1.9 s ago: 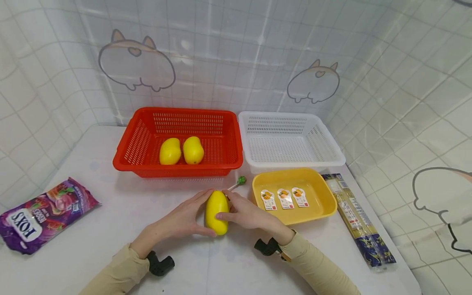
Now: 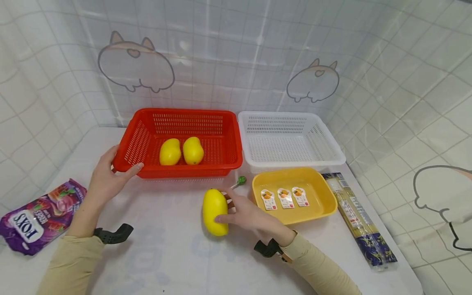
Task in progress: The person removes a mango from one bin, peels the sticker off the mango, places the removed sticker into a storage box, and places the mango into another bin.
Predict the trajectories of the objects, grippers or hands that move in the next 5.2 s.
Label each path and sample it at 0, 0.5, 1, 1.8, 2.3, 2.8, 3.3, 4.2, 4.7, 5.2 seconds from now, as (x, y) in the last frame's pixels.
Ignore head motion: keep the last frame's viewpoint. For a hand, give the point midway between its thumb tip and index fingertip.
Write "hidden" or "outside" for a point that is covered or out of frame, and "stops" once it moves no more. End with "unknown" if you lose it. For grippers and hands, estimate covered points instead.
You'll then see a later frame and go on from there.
yellow mango: (215, 212) (218, 203) (218, 194) (221, 164) (217, 151) (213, 143) (211, 140) (208, 134) (208, 134) (210, 137)
right hand: (207, 206) (211, 195) (212, 186) (217, 156) (212, 142) (206, 134) (204, 131) (200, 126) (201, 126) (203, 130)

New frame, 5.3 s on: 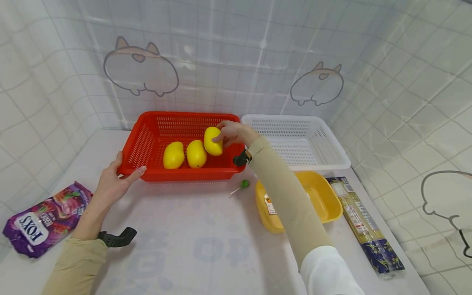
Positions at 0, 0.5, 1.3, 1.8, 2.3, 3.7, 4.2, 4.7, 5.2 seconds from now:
yellow mango: (213, 141) (215, 145) (215, 151) stops
right hand: (207, 133) (207, 139) (206, 145) (206, 146) (206, 149) (209, 139) (205, 139) (202, 137) (198, 141)

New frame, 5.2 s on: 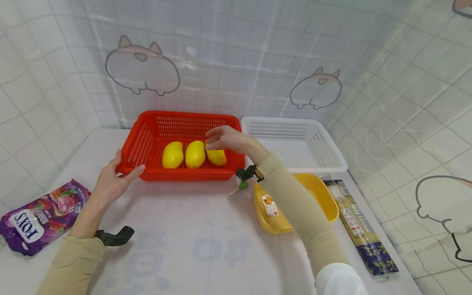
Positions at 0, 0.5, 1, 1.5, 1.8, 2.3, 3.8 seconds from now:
right hand: (198, 142) (199, 147) (201, 153) (206, 160) (209, 164) (217, 169) unknown

